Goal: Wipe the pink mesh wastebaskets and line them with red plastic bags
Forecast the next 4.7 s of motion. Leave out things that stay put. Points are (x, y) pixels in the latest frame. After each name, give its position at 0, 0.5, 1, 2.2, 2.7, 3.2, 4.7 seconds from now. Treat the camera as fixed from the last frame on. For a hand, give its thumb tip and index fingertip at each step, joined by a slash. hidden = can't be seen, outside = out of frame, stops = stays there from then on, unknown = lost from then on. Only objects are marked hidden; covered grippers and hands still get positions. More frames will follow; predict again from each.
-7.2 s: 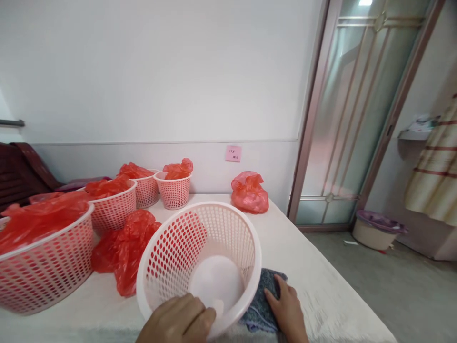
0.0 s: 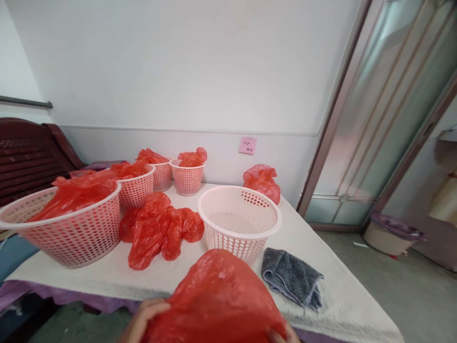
pink mesh wastebasket: (239, 220) (239, 220) (235, 239) (219, 232) (235, 243) (226, 244) (222, 260)
red plastic bag: hidden (233, 274) (282, 220) (257, 252) (261, 256) (265, 260) (243, 265)

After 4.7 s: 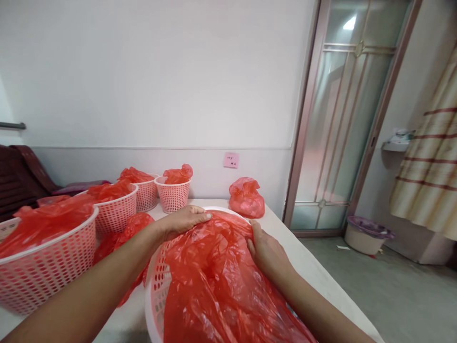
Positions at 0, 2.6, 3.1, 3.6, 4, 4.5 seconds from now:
pink mesh wastebasket: (204, 281) (199, 268) (199, 272) stops
right hand: (250, 239)/(249, 224) (249, 247)/(244, 239) (247, 239)/(242, 231) stops

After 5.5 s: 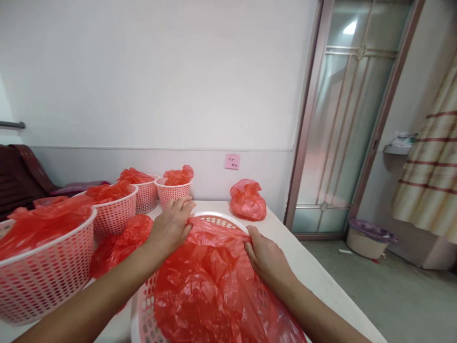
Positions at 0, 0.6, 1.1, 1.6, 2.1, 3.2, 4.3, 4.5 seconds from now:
pink mesh wastebasket: (199, 281) (201, 281) (204, 281) (208, 280) (211, 280) (220, 276) stops
red plastic bag: (216, 286) (220, 282) (223, 283) (227, 279) (231, 280) (232, 266) (223, 260) (222, 257)
left hand: (189, 221)/(198, 205) (203, 213)/(204, 216) (205, 212)/(201, 215) (213, 205)/(207, 215) (209, 209)/(207, 212) (188, 200)/(185, 205) (178, 217)/(177, 216) (176, 227)/(176, 223)
right hand: (248, 241)/(246, 238) (249, 228)/(247, 232) (252, 223)/(252, 232) (254, 221)/(255, 228) (256, 219)/(255, 223) (256, 227)/(254, 229) stops

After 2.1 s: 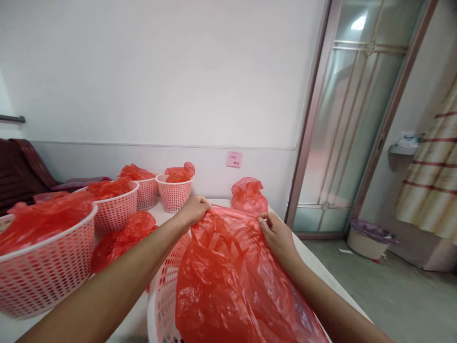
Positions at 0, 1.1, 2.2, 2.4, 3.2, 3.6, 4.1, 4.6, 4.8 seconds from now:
pink mesh wastebasket: (213, 279) (222, 274) (219, 275) (220, 275) (228, 260) stops
red plastic bag: (234, 279) (234, 265) (225, 259) (225, 256) (235, 242) (232, 241) (231, 238) (231, 231) (233, 231)
left hand: (211, 206)/(209, 209) (190, 198)/(187, 202) (179, 215)/(178, 213) (177, 225)/(178, 220) (181, 219)/(180, 216) (193, 221)/(196, 219) (186, 231)/(184, 234) (201, 219)/(220, 200) (219, 227)/(232, 226)
right hand: (260, 218)/(258, 222) (259, 226)/(257, 228) (257, 226)/(255, 228) (257, 226)/(256, 228) (264, 225)/(265, 232) (262, 225)/(264, 232) (263, 227)/(265, 233) (257, 226)/(260, 229) (258, 226)/(261, 231)

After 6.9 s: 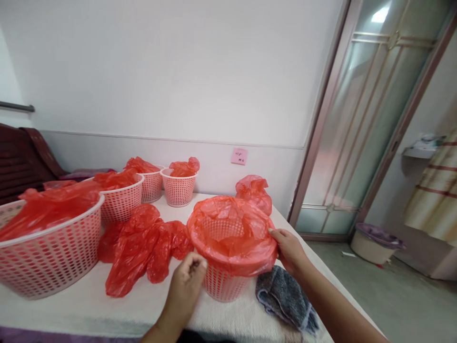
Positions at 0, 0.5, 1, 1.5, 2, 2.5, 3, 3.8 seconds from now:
pink mesh wastebasket: (230, 252) (234, 258) (233, 262) (233, 267) (232, 268) stops
red plastic bag: (232, 235) (234, 258) (233, 262) (233, 266) (232, 268) stops
left hand: (206, 260)/(206, 270) (182, 232)/(180, 238) (175, 240)/(170, 251) (170, 236)/(174, 242) (176, 226)/(174, 232) (175, 225)/(176, 224) (178, 214)/(175, 220) (178, 235)/(179, 235)
right hand: (267, 228)/(274, 237) (275, 247)/(276, 253) (276, 250)/(275, 254) (277, 254)/(275, 257) stops

